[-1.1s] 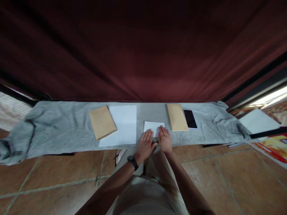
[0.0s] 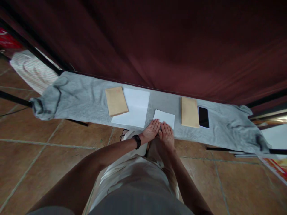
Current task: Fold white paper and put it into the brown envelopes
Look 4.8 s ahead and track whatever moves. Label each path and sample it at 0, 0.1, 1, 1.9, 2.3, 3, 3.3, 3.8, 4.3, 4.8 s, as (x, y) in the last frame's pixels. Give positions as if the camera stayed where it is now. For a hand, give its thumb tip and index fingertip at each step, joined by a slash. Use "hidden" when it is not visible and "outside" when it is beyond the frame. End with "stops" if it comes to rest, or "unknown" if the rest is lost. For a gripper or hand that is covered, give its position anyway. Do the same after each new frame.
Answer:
left hand: (157, 133)/(160, 124) (157, 135)/(160, 124) (165, 122)/(165, 113) (160, 119)/(159, 113) (159, 119)/(159, 114) unknown
right hand: (160, 132)/(161, 124) (161, 132)/(162, 124) (164, 133)/(166, 125) (172, 117)/(173, 115) (172, 121)/(171, 122) (177, 118)/(175, 114) (171, 123)/(170, 123) (170, 124)/(168, 124) (161, 123)/(162, 117) (166, 125)/(169, 118)

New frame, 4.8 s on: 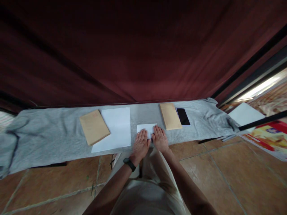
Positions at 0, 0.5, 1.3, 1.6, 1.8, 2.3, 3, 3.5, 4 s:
folded white paper: (147, 131) (148, 131) (149, 131) (147, 131) (147, 131) (148, 131) (147, 131) (151, 131) (153, 129)
left hand: (149, 140)/(147, 131) (146, 134)/(143, 126) (146, 134)/(143, 126) (158, 136)/(159, 131) (156, 132)/(157, 126) (140, 130)/(138, 124) (141, 128)/(139, 125) (147, 125)/(144, 126) (146, 133)/(144, 129)
right hand: (153, 135)/(154, 127) (153, 135)/(154, 127) (153, 145)/(152, 136) (154, 147)/(152, 139) (155, 147)/(153, 138) (153, 146)/(153, 137) (153, 146)/(152, 137) (151, 143)/(152, 132) (157, 134)/(155, 136)

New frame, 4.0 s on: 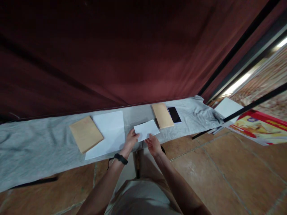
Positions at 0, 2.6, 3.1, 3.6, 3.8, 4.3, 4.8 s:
brown envelope: (87, 134) (77, 136) (87, 137) (97, 138) stops
left hand: (140, 134)/(138, 130) (72, 140)/(69, 143) unknown
right hand: (151, 134)/(148, 136) (140, 137)/(140, 129) (141, 136)/(140, 129) (140, 137)/(141, 128) (140, 136)/(141, 128) (146, 135)/(147, 128) (146, 140)/(146, 132)

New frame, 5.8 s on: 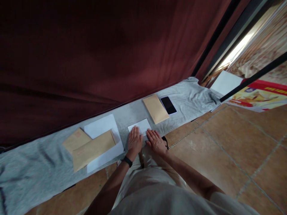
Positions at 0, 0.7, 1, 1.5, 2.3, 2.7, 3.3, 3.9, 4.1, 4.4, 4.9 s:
folded white paper: (140, 128) (139, 128) (138, 130) (137, 130) (138, 134) (138, 131) (139, 132) (136, 134) stops
brown envelope: (94, 150) (94, 150) (94, 150) (94, 150) (94, 150) (94, 150) (93, 151) (96, 150) (96, 151) (96, 153) (102, 153)
left hand: (141, 136)/(138, 128) (140, 134)/(135, 126) (140, 138)/(135, 131) (136, 140)/(140, 134) (129, 133)/(131, 136) (129, 132)/(129, 132) (110, 154)/(102, 137) (109, 157)/(103, 137) (109, 157)/(103, 137) (111, 157)/(103, 137) (118, 156)/(112, 139)
right hand: (147, 142)/(146, 133) (141, 129)/(143, 121) (142, 129)/(143, 121) (142, 132)/(141, 125) (146, 126)/(148, 128) (146, 128)/(147, 128) (148, 129)/(148, 122) (144, 141)/(139, 135) (140, 144)/(135, 139) (128, 148)/(122, 144) (121, 146)/(119, 141)

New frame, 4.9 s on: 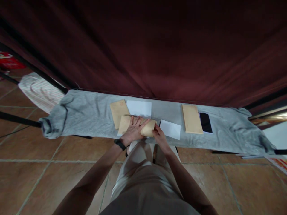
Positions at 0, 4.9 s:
brown envelope: (137, 127) (165, 164)
left hand: (144, 137)/(148, 121) (166, 165)/(185, 174)

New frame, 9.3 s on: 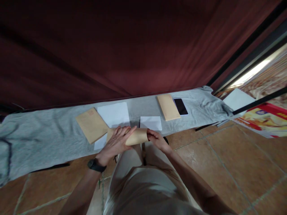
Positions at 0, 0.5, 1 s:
brown envelope: (128, 136) (125, 134) (124, 132)
right hand: (148, 136)/(143, 134) (160, 127)/(162, 121) (158, 126)/(163, 122)

